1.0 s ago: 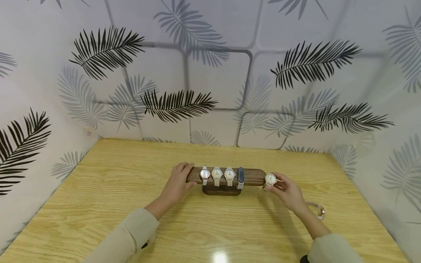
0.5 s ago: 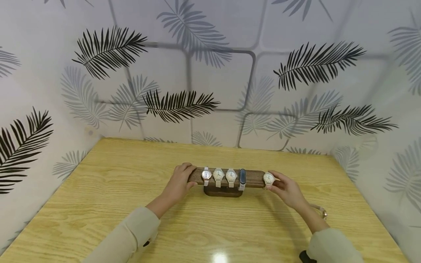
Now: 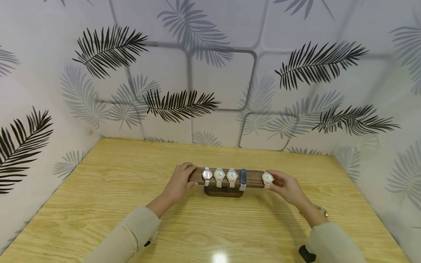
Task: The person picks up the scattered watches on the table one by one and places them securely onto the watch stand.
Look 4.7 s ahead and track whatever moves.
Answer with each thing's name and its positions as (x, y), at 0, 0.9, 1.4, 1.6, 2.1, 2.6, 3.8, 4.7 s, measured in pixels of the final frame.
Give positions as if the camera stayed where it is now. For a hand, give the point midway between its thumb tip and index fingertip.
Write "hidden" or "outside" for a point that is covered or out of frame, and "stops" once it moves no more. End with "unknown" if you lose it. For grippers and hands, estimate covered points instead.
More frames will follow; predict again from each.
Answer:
cream-dial watch with beige strap: (267, 179) (263, 179) (262, 178) (261, 179) (259, 179) stops
rose-gold watch with white strap: (321, 212) (321, 212) (321, 212) (321, 212) (321, 212) (321, 212) (321, 212) (312, 211)
right hand: (263, 174) (258, 175) (257, 175) (256, 175) (253, 176) (251, 176) (288, 185) (306, 204)

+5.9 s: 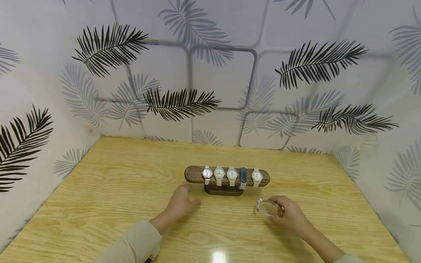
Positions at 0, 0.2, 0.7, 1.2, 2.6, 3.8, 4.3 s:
rose-gold watch with white strap: (270, 208) (261, 211) (239, 211) (233, 216) (230, 210) (196, 189) (186, 185)
left hand: (198, 189) (205, 193) (232, 203) (231, 206) (233, 205) (202, 186) (192, 183)
right hand: (265, 203) (256, 205) (236, 205) (236, 201) (234, 200) (255, 175) (255, 175)

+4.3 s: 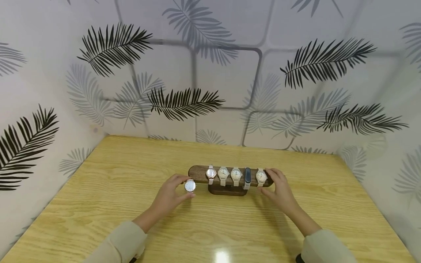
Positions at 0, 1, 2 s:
rose-gold watch with white strap: (190, 186) (187, 174) (192, 171)
left hand: (196, 183) (193, 171) (198, 169)

